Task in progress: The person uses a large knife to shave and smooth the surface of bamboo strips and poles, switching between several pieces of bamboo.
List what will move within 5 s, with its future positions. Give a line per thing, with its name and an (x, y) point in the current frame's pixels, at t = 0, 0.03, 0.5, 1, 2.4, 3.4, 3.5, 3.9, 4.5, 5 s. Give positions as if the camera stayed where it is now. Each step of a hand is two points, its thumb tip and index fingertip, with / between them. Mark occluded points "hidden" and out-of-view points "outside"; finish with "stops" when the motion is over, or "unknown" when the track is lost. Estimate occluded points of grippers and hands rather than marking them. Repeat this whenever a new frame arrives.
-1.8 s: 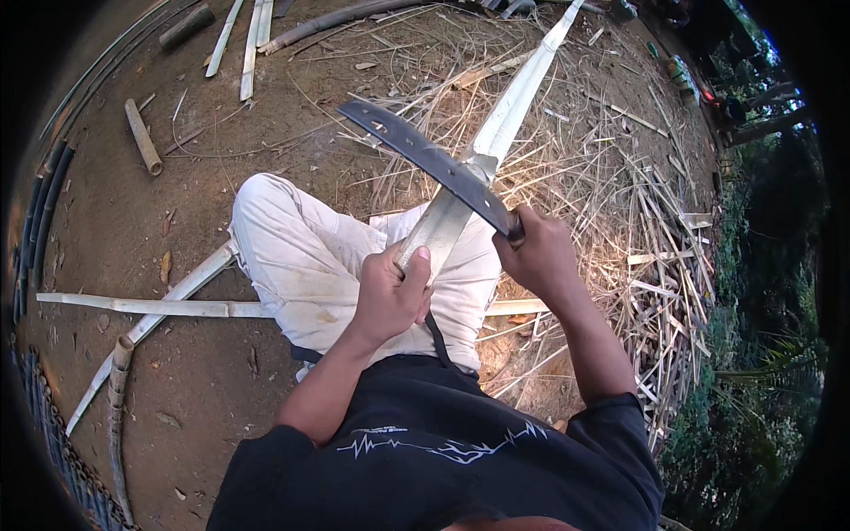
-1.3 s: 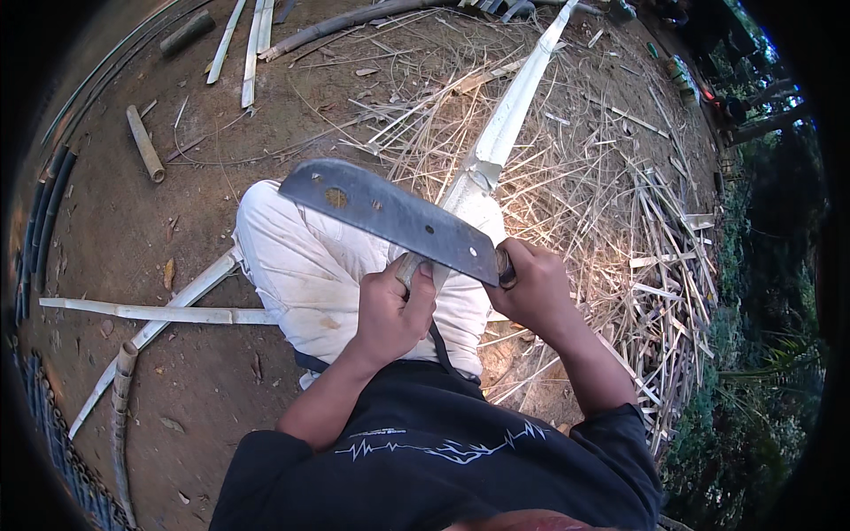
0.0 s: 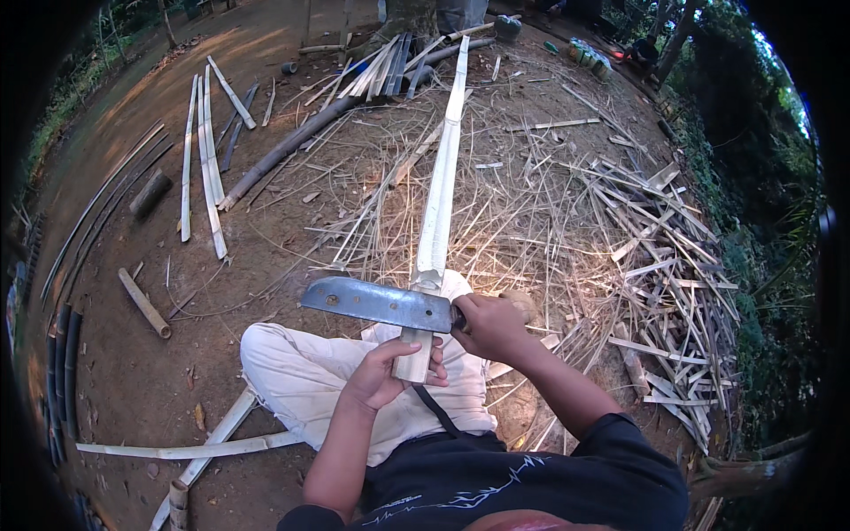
large knife with holes in the blade: (405, 308) (405, 308) (402, 323) (415, 301) (420, 301) (394, 351) (393, 352) (402, 339) (399, 351) (413, 333)
long bamboo strip, pale inside and grey outside: (445, 166) (445, 167) (446, 160) (447, 157) (447, 159) (446, 162) (446, 163) (439, 194) (431, 209) (432, 201)
left hand: (418, 344)/(436, 341) (418, 343)/(435, 341) (427, 336)/(430, 341) (419, 338)/(434, 344) (425, 344)/(434, 346) (417, 358)/(420, 361) (417, 357)/(423, 361) (427, 352)/(438, 352) (424, 359)/(434, 361) (429, 362)/(439, 360)
right hand: (454, 328)/(461, 310) (454, 329)/(461, 311) (456, 335)/(459, 321) (460, 320)/(467, 310) (464, 319)/(468, 309) (450, 364)/(449, 345) (449, 366)/(448, 350) (459, 350)/(460, 339) (459, 355)/(455, 342) (466, 342)/(470, 330)

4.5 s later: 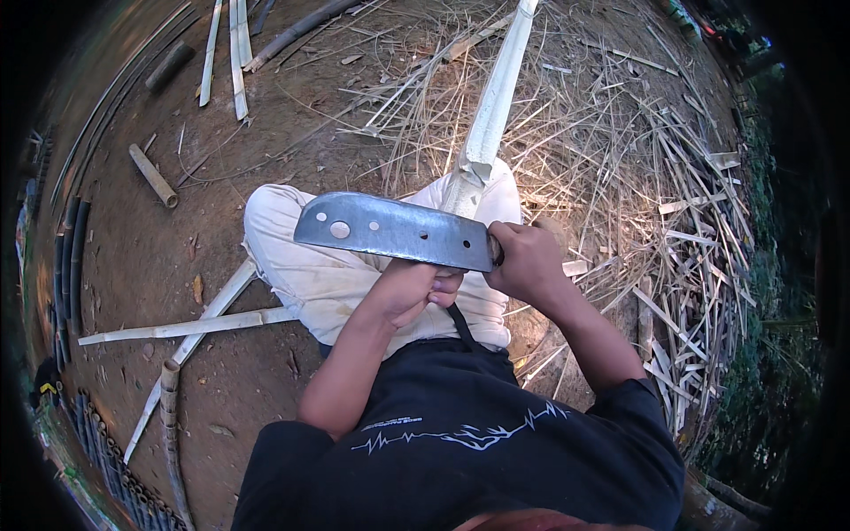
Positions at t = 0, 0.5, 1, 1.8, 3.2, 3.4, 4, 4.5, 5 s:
large knife with holes in the blade: (425, 235) (444, 217) (452, 224) (412, 191) (545, 244) (537, 274) (533, 263) stops
long bamboo strip, pale inside and grey outside: (502, 80) (504, 72) (505, 72) (443, 89) (425, 88) (425, 88) (439, 88) (447, 91) (454, 75)
left hand: (456, 250)/(466, 255) (459, 255)/(470, 255) (459, 282)/(466, 286) (350, 359)/(359, 369) (322, 352)/(330, 370) (326, 350)/(324, 358) (331, 363)/(307, 343) (358, 372)/(331, 354) (337, 369)/(318, 365)
right hand: (492, 255)/(492, 239) (503, 241)/(510, 229) (515, 220)/(515, 211) (472, 199)/(473, 185) (541, 274)/(551, 276) (528, 303)/(535, 307) (517, 284)/(525, 292) (443, 128)/(413, 144) (400, 154)/(404, 157)

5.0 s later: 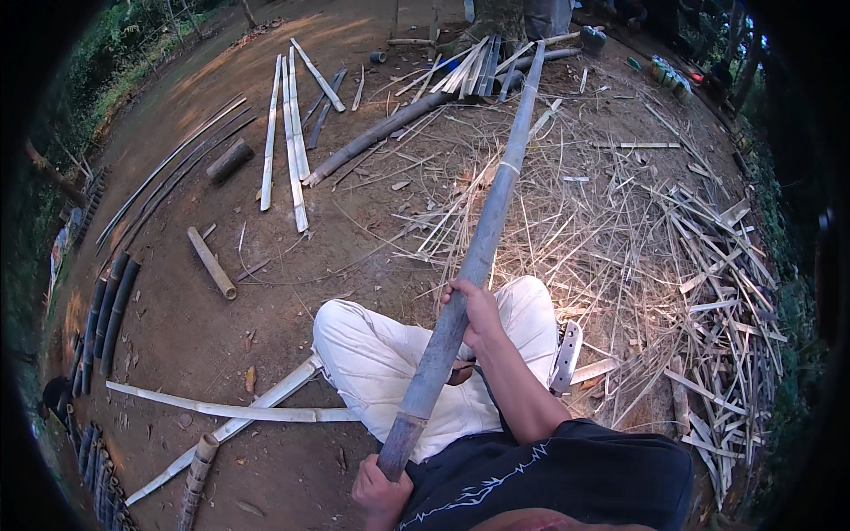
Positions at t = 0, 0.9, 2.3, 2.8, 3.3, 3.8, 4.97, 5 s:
large knife with holes in the blade: (566, 365) (575, 363) (508, 333) (506, 329) (515, 342) (505, 353) (566, 235) (555, 246)
long bamboo strip, pale inside and grey outside: (494, 212) (494, 213) (508, 216) (509, 219) (523, 221) (520, 232) (499, 261) (497, 258)
left hand: (394, 463)/(377, 458) (465, 353)/(450, 349) (484, 355)/(483, 349) (497, 367)/(489, 352) (525, 379)/(504, 358) (515, 373)/(499, 363) (462, 392)/(452, 392) (458, 394)/(449, 393)
right hand: (454, 282)/(457, 284) (565, 402)/(580, 395) (547, 348)/(557, 337) (549, 340)/(555, 330) (565, 340)/(569, 332) (554, 342)/(562, 333) (586, 279)/(595, 277) (585, 282)/(594, 279)

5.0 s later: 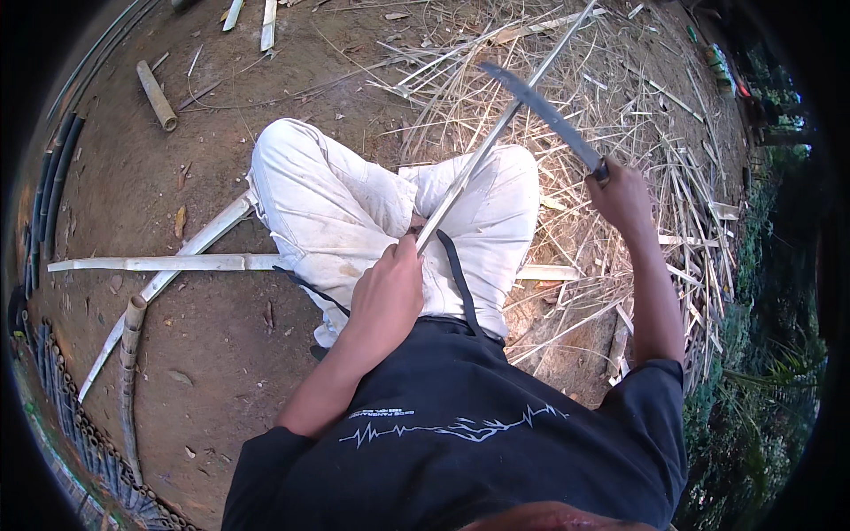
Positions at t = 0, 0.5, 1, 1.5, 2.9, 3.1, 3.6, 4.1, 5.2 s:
large knife with holes in the blade: (563, 129) (490, 142) (469, 165) (509, 74) (556, 64) (522, 89) (586, 159) (542, 252) (546, 253)
long bamboo strip, pale inside and grey outside: (513, 109) (516, 96) (474, 107) (463, 102) (458, 96) (462, 89) (463, 87) (468, 79) (477, 82)
left hand: (419, 260)/(408, 256) (393, 288)/(385, 273) (337, 328)/(330, 313) (312, 346)/(303, 334) (313, 365)/(307, 366) (308, 365)/(306, 365) (311, 356)/(314, 356) (313, 347)/(313, 348) (319, 347)/(318, 347)
right hand: (591, 180)/(601, 182) (537, 198)/(549, 192) (522, 185)/(529, 179) (540, 104)/(548, 104) (550, 100)/(555, 104) (534, 129)/(541, 126) (560, 177)/(559, 193) (503, 298)/(522, 295) (502, 315)/(531, 306)

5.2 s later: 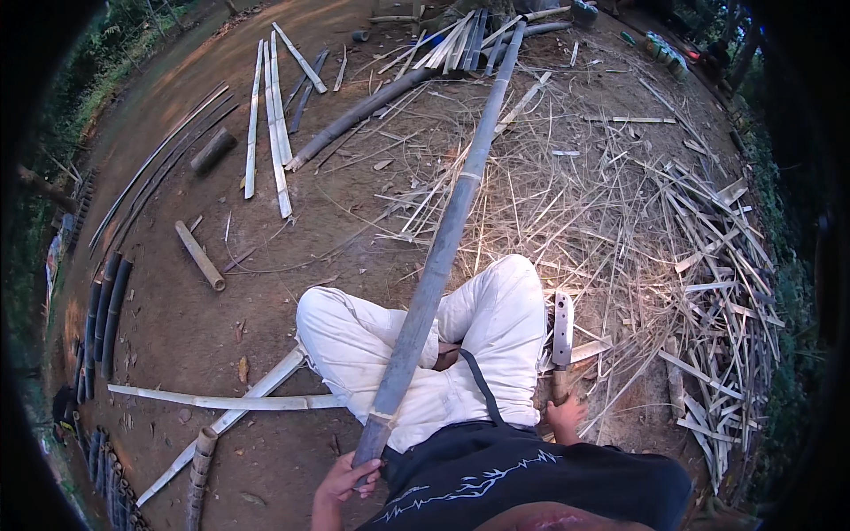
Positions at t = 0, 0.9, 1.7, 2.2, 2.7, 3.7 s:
long bamboo strip, pale inside and grey outside: (456, 215) (476, 197) (503, 148) (495, 137) (492, 137) (508, 135)
left hand: (378, 463)/(378, 464) (388, 462)/(379, 461) (472, 314)/(461, 306) (460, 298)/(453, 296) (454, 290)/(454, 305) (472, 298)/(463, 299)
right hand: (553, 405)/(579, 387) (431, 267)/(437, 276) (488, 218)/(504, 218) (490, 256)/(490, 277) (531, 230)/(564, 213) (466, 225)/(467, 237)

